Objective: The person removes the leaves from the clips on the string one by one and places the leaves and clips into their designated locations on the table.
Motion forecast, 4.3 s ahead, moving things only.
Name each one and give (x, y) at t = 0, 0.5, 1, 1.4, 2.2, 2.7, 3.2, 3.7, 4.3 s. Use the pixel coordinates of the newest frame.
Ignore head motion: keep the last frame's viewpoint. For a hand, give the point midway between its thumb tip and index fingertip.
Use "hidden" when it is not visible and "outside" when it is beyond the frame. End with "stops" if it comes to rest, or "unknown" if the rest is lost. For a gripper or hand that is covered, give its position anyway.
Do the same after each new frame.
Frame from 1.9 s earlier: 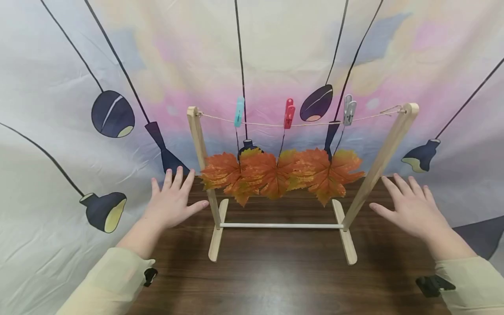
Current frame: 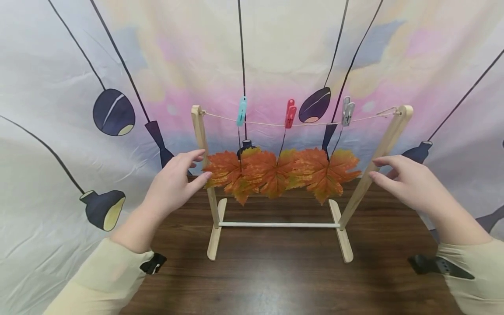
left hand: (201, 163) (209, 159) (215, 146) (219, 140) (224, 125) (229, 117) (233, 107) (236, 99) (240, 96)
right hand: (367, 169) (341, 163) (318, 163) (303, 162) (275, 165) (263, 162) (258, 159) (250, 154) (237, 149)

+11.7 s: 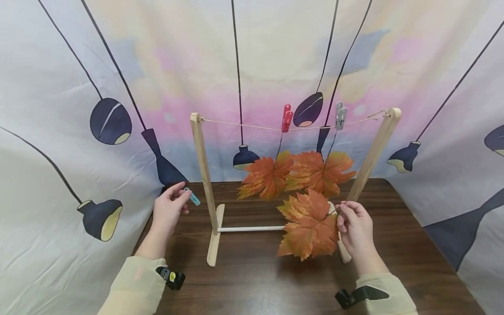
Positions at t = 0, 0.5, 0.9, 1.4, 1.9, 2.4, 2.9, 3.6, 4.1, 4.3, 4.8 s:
turquoise clothespin: (192, 197) (194, 199) (194, 203) (195, 208) (196, 212) (198, 220) (198, 227) (198, 235) (199, 240) (198, 243) (194, 248)
orange maple leaf: (309, 225) (319, 226) (326, 229) (337, 232) (342, 238) (344, 251) (345, 253) (345, 260) (345, 263) stops
left hand: (181, 187) (182, 195) (182, 199) (182, 204) (182, 208) (186, 217) (185, 224) (186, 232) (187, 237) (187, 241) (182, 246)
right hand: (337, 205) (350, 210) (358, 214) (370, 220) (374, 226) (376, 236) (377, 240) (376, 247) (376, 251) stops

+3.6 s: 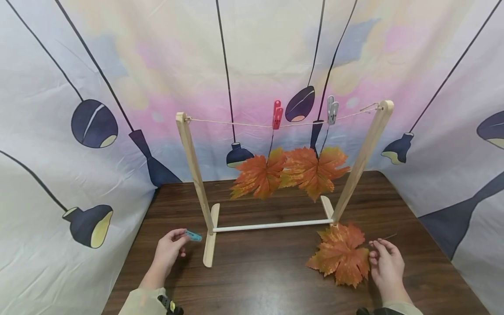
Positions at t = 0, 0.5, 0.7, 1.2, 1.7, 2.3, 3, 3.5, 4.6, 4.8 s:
turquoise clothespin: (193, 236) (194, 242) (194, 244) (190, 250) (190, 253) stops
orange maple leaf: (342, 255) (342, 258) (342, 259) (342, 260) (342, 263) stops
left hand: (180, 234) (181, 239) (182, 243) (177, 248) (176, 255) (175, 258) (175, 258) (174, 255) (168, 223) (168, 219)
right hand: (371, 240) (371, 245) (372, 246) (372, 248) (372, 251) (372, 254) (375, 257) (378, 258) (378, 239) (377, 232)

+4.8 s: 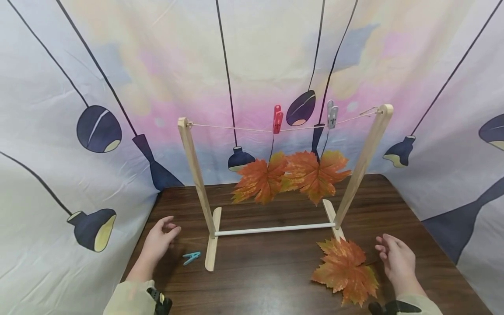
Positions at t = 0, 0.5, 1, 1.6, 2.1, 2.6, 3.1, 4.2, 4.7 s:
left hand: (170, 223) (168, 213) (165, 205) (166, 189) (167, 180) (168, 176) (173, 176) (183, 166) (202, 156)
right hand: (379, 236) (374, 230) (373, 216) (369, 203) (364, 194) (359, 190) (349, 186) (332, 182) (324, 179)

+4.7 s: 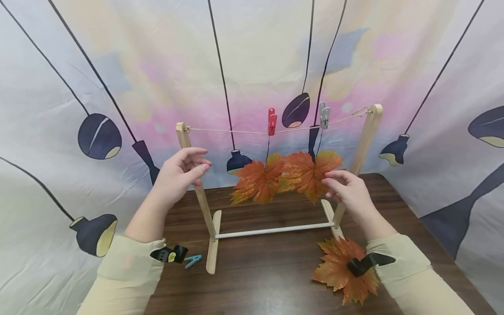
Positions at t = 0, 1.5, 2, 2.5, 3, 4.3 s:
left hand: (200, 159) (232, 133) (244, 121) (251, 116) (255, 117) (271, 114)
right hand: (320, 178) (295, 167) (283, 156) (273, 151) (264, 150) (259, 154)

